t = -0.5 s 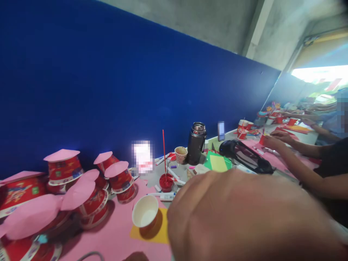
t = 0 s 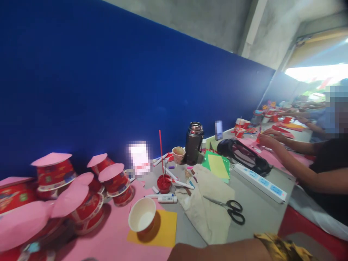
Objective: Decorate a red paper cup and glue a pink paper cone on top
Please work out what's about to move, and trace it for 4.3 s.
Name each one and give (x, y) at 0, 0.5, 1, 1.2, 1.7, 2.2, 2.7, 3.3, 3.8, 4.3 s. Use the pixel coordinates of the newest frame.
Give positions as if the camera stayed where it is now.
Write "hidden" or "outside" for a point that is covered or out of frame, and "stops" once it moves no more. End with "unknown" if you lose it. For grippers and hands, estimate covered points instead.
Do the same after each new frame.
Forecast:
red paper cup with white inside: (144, 218) (144, 218) (144, 218) (145, 220) (105, 230) (119, 252) (147, 226) (118, 237) (125, 236) (127, 241)
white marker pen: (171, 174) (171, 174) (171, 174) (171, 174) (171, 174) (171, 174) (171, 174) (171, 174) (175, 178) (177, 181)

